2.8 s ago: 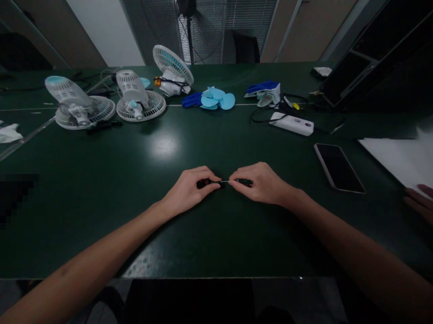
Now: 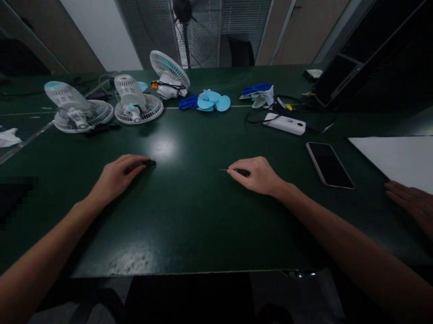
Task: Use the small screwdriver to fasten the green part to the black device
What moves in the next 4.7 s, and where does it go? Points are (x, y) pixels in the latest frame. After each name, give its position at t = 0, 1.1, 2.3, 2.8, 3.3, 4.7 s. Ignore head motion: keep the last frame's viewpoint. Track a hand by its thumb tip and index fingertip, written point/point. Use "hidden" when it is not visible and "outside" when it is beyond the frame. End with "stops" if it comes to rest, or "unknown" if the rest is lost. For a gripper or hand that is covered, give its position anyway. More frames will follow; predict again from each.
small black-handled screwdriver: (237, 171) (238, 172) (237, 171) (237, 171) (236, 172) (232, 179)
small black device: (149, 164) (125, 158) (126, 158) (126, 157) (152, 164) (213, 180)
tiny green part: hidden hidden hidden hidden (154, 162) (213, 179)
left hand: (146, 169)/(150, 161) (113, 162)/(108, 159) (125, 159)/(122, 153) (126, 158)/(122, 152) (152, 167)/(150, 161) (214, 183)/(217, 180)
right hand: (231, 174)/(227, 172) (231, 175)/(226, 172) (231, 174)/(226, 173) (231, 174)/(225, 172) (230, 175)/(225, 174) (223, 181)/(220, 182)

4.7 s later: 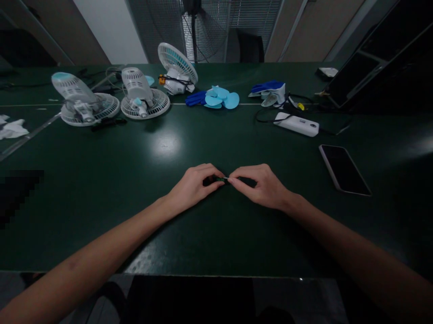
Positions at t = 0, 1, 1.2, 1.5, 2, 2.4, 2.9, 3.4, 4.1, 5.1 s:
small black-handled screwdriver: (242, 180) (244, 177) (243, 179) (242, 179) (236, 182) (249, 169) (246, 173) stops
small black device: (221, 180) (221, 179) (221, 179) (221, 180) (219, 179) (222, 180) (218, 173) (199, 155) (112, 154) (112, 154)
tiny green part: (221, 179) (220, 178) (220, 178) (221, 179) hidden hidden hidden (203, 177) (203, 177) (116, 142)
left hand: (222, 184)/(226, 181) (222, 184)/(225, 179) (222, 184)/(225, 179) (222, 184)/(225, 179) (223, 184)/(225, 180) (222, 184)/(226, 179) (216, 177)/(221, 172) (195, 161)/(197, 154) (155, 167)/(158, 153) (118, 154)/(119, 145)
right hand: (232, 183)/(228, 182) (236, 182)/(232, 182) (236, 182)/(233, 183) (236, 183)/(232, 183) (228, 183)/(224, 184) (239, 172)/(234, 171) (238, 176)/(234, 174) stops

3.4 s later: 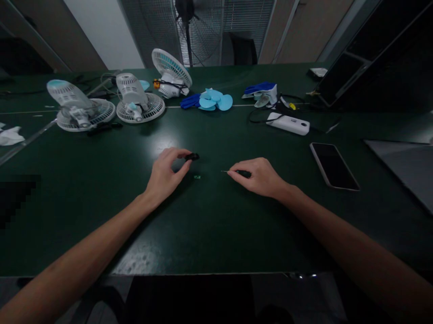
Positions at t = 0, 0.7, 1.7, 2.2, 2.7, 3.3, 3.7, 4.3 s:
small black device: (192, 157) (108, 157) stops
tiny green part: (197, 177) (197, 177) (112, 146) (110, 147) hidden hidden hidden hidden
left hand: (189, 162)/(191, 155) (150, 169)/(153, 155) (114, 157)/(115, 149) (108, 153)/(105, 146) (103, 158)/(101, 151) (109, 158)/(104, 152) stops

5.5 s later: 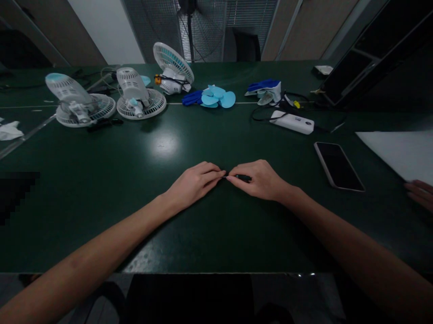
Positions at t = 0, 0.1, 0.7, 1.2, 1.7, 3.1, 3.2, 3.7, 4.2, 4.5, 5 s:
small black device: (223, 176) (221, 176) (219, 177) (218, 177) (209, 176) (220, 175) (221, 175) (187, 185) (128, 154) stops
tiny green part: hidden hidden hidden hidden (216, 175) hidden hidden hidden hidden hidden (116, 160)
left hand: (220, 181)/(227, 176) (217, 181)/(226, 176) (215, 183)/(224, 178) (215, 182)/(225, 177) (215, 180)/(218, 176) (214, 180)/(220, 175) (215, 182)/(222, 177) (172, 195)/(184, 186) (121, 164)/(126, 152) (123, 166)/(126, 152) (113, 164)/(111, 163)

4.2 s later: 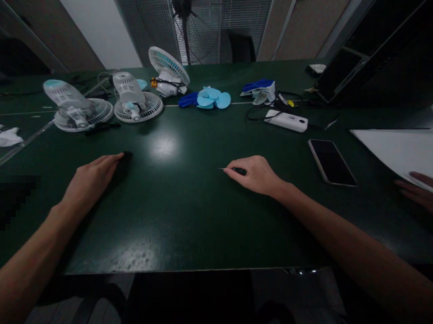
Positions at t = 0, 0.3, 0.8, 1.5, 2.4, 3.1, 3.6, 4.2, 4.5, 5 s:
small black device: (126, 157) (125, 157) (123, 156) (127, 155) (126, 154) (126, 155) (127, 157) (127, 155) (135, 156) (217, 172)
tiny green part: hidden hidden (114, 163) (127, 151) (125, 151) hidden hidden hidden hidden hidden
left hand: (118, 166)/(124, 155) (121, 168)/(124, 155) (111, 166)/(109, 166) (123, 160)/(122, 151) (121, 157)/(121, 151) (124, 158)/(124, 151) (128, 160)/(127, 153) (127, 159)/(126, 151) (132, 161)/(133, 153) (212, 176)/(221, 171)

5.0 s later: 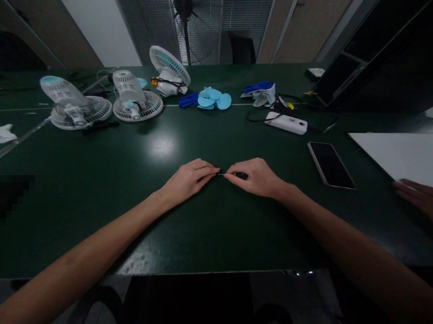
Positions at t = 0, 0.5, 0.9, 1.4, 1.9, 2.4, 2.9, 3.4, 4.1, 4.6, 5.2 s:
small black-handled screwdriver: (234, 175) (232, 177) (232, 175) (234, 173) (235, 170) (233, 174) (239, 169) (242, 165) stops
small black device: (218, 173) (214, 173) (213, 173) (212, 173) (213, 173) (213, 175) (215, 175) (215, 177) (216, 178) (185, 167) (155, 157)
tiny green part: hidden (218, 173) (216, 172) (216, 172) (215, 172) (216, 174) hidden hidden (199, 176) (199, 176) hidden
left hand: (213, 177)/(223, 172) (213, 178)/(221, 167) (212, 178)/(219, 164) (210, 178)/(218, 163) (211, 178)/(218, 160) (211, 179)/(219, 160) (212, 180)/(220, 160) (207, 183)/(221, 161) (170, 150)/(168, 137) (229, 212)/(242, 186) (151, 168)/(157, 153)
right hand: (228, 178)/(225, 178) (226, 179)/(225, 180) (227, 178)/(225, 179) (228, 176)/(228, 178) (228, 171)/(226, 174) (228, 177)/(227, 179) (229, 172)/(226, 173) (235, 167)/(233, 168) stops

